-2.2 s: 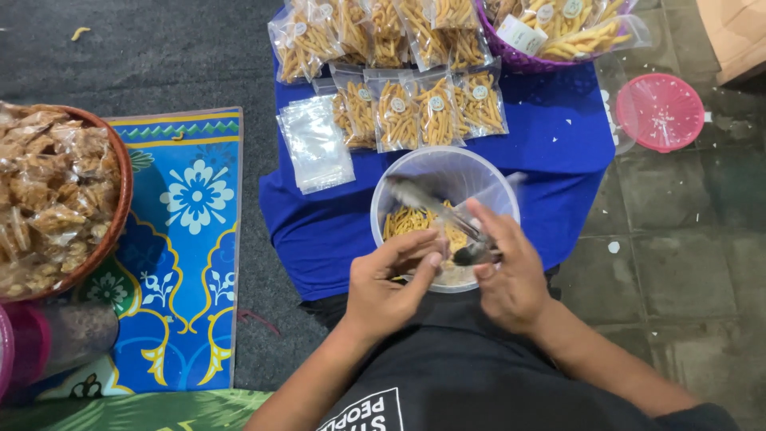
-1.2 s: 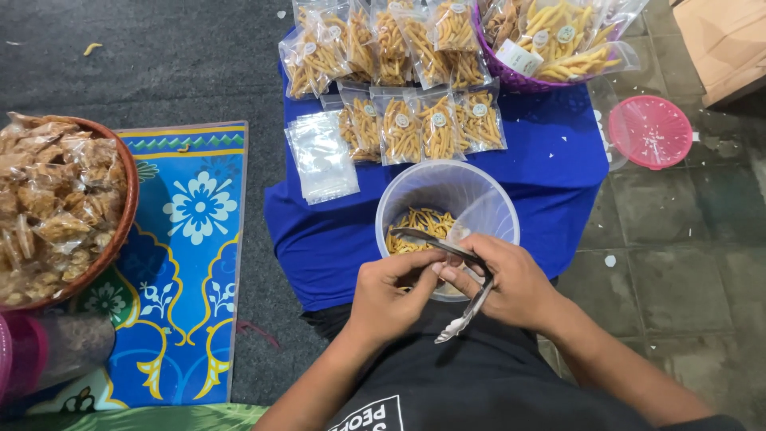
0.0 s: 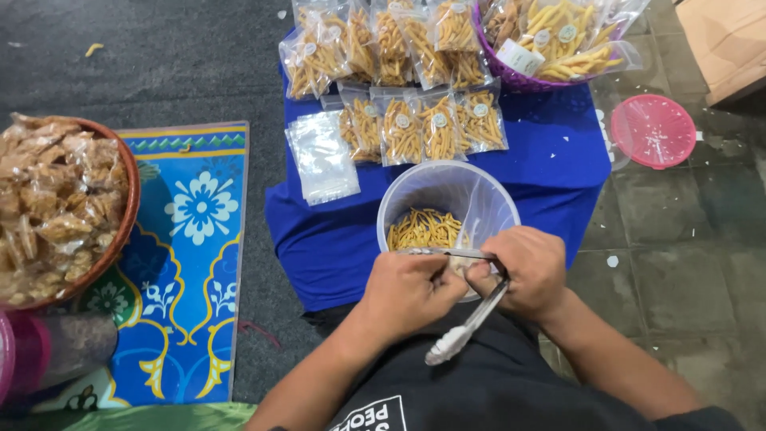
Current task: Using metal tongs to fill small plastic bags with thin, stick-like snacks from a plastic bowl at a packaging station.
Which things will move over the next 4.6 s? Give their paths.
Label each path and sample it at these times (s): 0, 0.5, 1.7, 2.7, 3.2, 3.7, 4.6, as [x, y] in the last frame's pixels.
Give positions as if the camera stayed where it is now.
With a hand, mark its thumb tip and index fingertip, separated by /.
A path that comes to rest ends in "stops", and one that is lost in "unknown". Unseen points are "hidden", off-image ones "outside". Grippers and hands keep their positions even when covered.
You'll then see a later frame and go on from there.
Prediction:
metal tongs: [473, 285] [476, 245] [502, 264] [528, 204] [512, 220] [491, 229] [523, 206]
small clear zip bag with round sticker: [479, 233] [464, 242] [492, 264] [436, 187] [444, 191] [430, 197] [452, 209]
left hand: [451, 276]/[431, 287] [490, 274]/[463, 282] [495, 292]/[512, 222] [436, 168]/[435, 145] [446, 176]/[452, 148] [486, 186]/[487, 186] [455, 224]/[484, 167]
right hand: [479, 255]/[486, 259] [469, 242]/[463, 234] [509, 233]/[513, 213] [538, 245]/[526, 221] [516, 236]/[522, 241] [496, 231]/[482, 246] [542, 222]/[539, 224]

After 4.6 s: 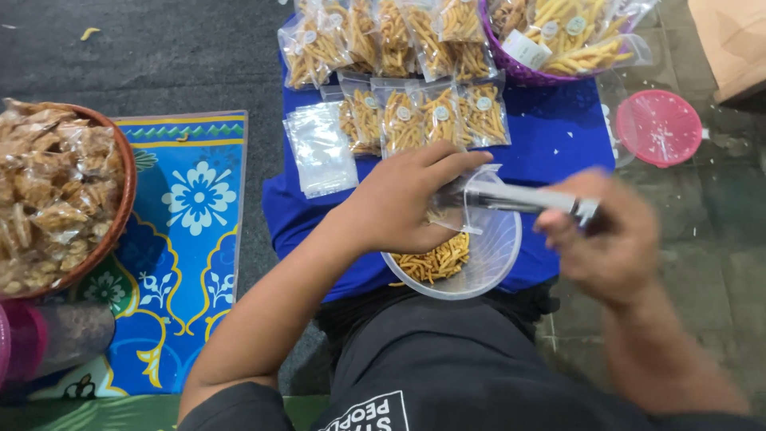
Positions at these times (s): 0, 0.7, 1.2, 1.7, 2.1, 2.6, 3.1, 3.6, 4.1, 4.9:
metal tongs: [529, 200] [489, 153] [490, 151] [501, 187] [651, 127] [499, 221] [439, 226] [463, 225] [496, 224] [499, 220]
small clear zip bag with round sticker: [455, 201] [437, 195] [453, 189] [461, 208] [413, 183] [352, 162] [381, 179] [402, 194] [331, 182] [387, 190]
left hand: [457, 217]/[489, 159] [468, 201]/[481, 198] [488, 191]/[496, 141] [497, 233]/[503, 197] [453, 195]/[460, 179] [280, 114]/[373, 115] [320, 127]/[407, 131] [369, 155]/[430, 150] [378, 179]/[356, 137] [424, 205]/[390, 137]
right hand: [548, 217]/[545, 218] [488, 148]/[545, 179] [476, 162]/[527, 190] [482, 196]/[502, 208] [716, 171]/[695, 164] [522, 237]/[516, 217] [464, 269]/[454, 231] [448, 239]/[454, 235] [487, 240]/[482, 208] [498, 239]/[491, 209]

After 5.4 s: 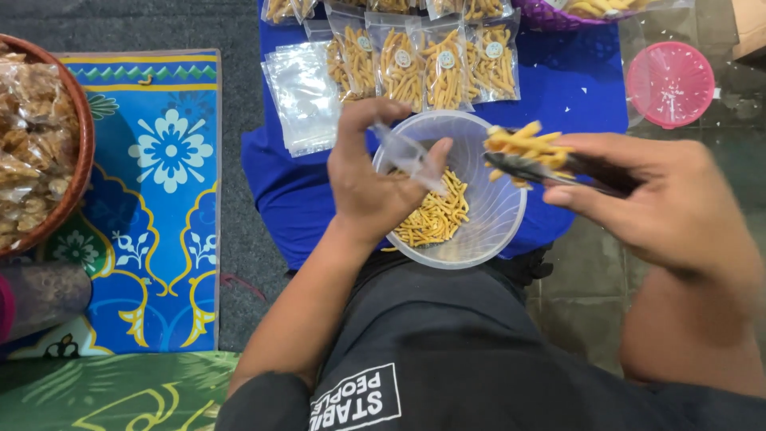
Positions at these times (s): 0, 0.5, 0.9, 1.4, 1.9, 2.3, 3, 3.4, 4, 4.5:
metal tongs: [560, 171] [539, 170] [552, 170] [541, 177] [540, 174] [541, 174] [543, 173] [534, 173] [526, 176] [527, 178]
small clear zip bag with round sticker: [405, 158] [445, 142] [459, 154] [459, 164] [471, 176] [472, 178] [470, 176] [466, 174] [459, 173] [460, 174]
bunch of yellow snack sticks: [524, 150] [511, 140] [518, 148] [515, 158] [514, 154] [516, 153] [518, 152] [508, 153] [497, 154] [495, 154]
left hand: [447, 147]/[396, 114] [467, 134]/[443, 105] [484, 161]/[452, 113] [476, 167]/[451, 126] [514, 213]/[464, 125] [513, 214]/[474, 117] [505, 193]/[474, 128] [510, 194]/[474, 124] [501, 188]/[468, 126] [504, 189]/[465, 125]
right hand: [550, 199]/[552, 146] [528, 191]/[534, 141] [539, 195]/[549, 147] [529, 201]/[537, 155] [526, 197]/[532, 148] [527, 198]/[536, 148] [529, 196]/[540, 145] [519, 195]/[532, 147] [509, 196]/[526, 150] [512, 195]/[528, 150]

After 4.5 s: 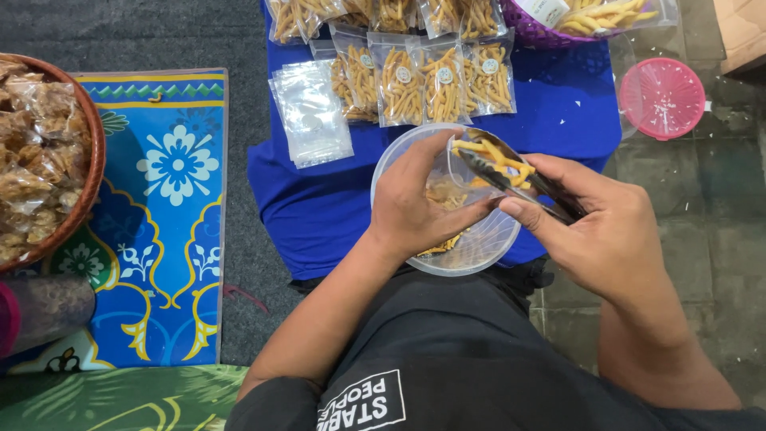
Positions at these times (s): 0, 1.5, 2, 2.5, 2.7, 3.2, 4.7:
metal tongs: [522, 186] [447, 227] [457, 220] [598, 196] [629, 186] [541, 194] [512, 212]
small clear zip bag with round sticker: [457, 183] [384, 183] [390, 189] [396, 173] [443, 193] [481, 212] [392, 167]
bunch of yellow snack sticks: [491, 164] [386, 185] [393, 189] [396, 179] hidden hidden hidden
left hand: [500, 197]/[461, 137] [439, 196]/[375, 134] [446, 204]/[376, 137] [437, 192]/[394, 130] [473, 209]/[445, 143] [513, 233]/[499, 166] [426, 173]/[389, 133]
right hand: [508, 202]/[522, 160] [463, 250]/[464, 214] [471, 232]/[468, 213] [596, 226]/[578, 172] [627, 217]/[603, 173] [573, 199]/[584, 179] [518, 227]/[512, 205]

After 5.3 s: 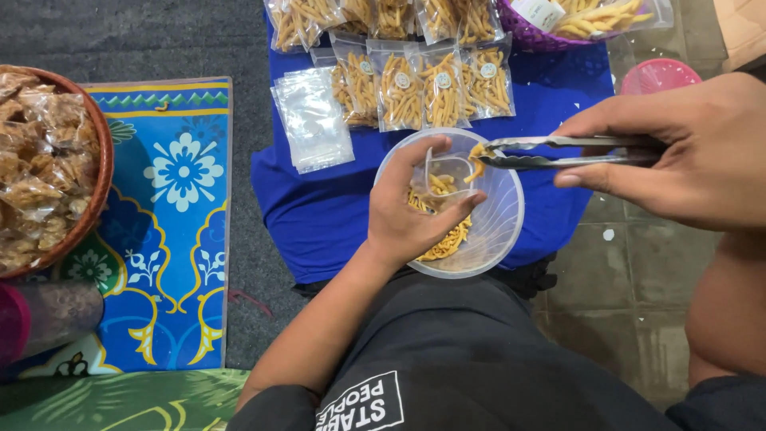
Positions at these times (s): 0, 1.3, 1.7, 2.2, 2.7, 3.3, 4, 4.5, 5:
metal tongs: [569, 151] [438, 237] [536, 192] [526, 156] [523, 169] [427, 215] [547, 204] [526, 164] [488, 172]
small clear zip bag with round sticker: [444, 180] [402, 169] [406, 168] [438, 176] [436, 176] [378, 159] [404, 169] [453, 181] [445, 185]
left hand: [480, 196]/[443, 142] [438, 173]/[387, 131] [442, 176]/[396, 135] [473, 192]/[434, 139] [468, 194]/[430, 141] [417, 165]/[359, 112] [441, 175]/[395, 116] [481, 198]/[459, 129] [478, 206]/[443, 122]
right hand: [561, 174]/[560, 135] [450, 245]/[461, 236] [534, 210]/[534, 203] [530, 184]/[523, 155] [526, 198]/[523, 158] [439, 214]/[446, 209] [549, 224]/[550, 205] [548, 179]/[568, 161] [513, 183]/[544, 157]

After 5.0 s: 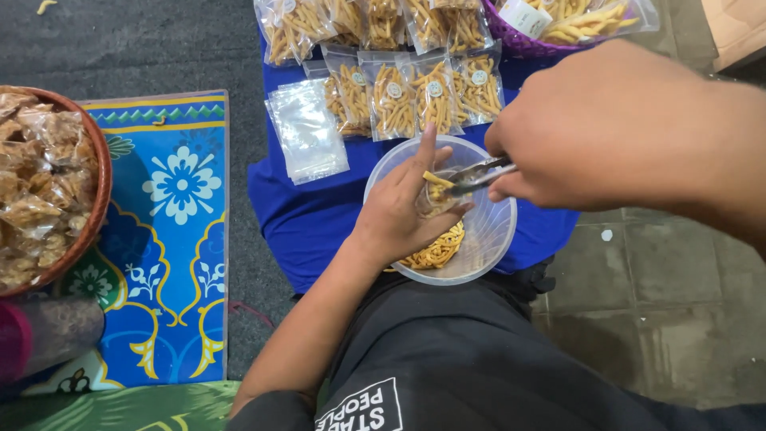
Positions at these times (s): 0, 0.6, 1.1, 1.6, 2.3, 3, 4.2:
metal tongs: [476, 177] [475, 177] [488, 186] [483, 210] [507, 135] [503, 151] [401, 235]
small clear zip bag with round sticker: [436, 192] [436, 200] [448, 206] [456, 233] [440, 196] [446, 194] [376, 144]
left hand: [470, 210]/[430, 130] [448, 216]/[429, 124] [454, 216]/[465, 111] [462, 230]/[510, 204] [445, 152]/[487, 137] [457, 148]/[493, 129] [336, 112]/[350, 68]
right hand: [501, 188]/[531, 161] [504, 176]/[520, 164] [601, 151]/[597, 203] [530, 189]/[558, 199] [501, 164]/[530, 130] [513, 176]/[516, 135] [429, 235]/[418, 235]

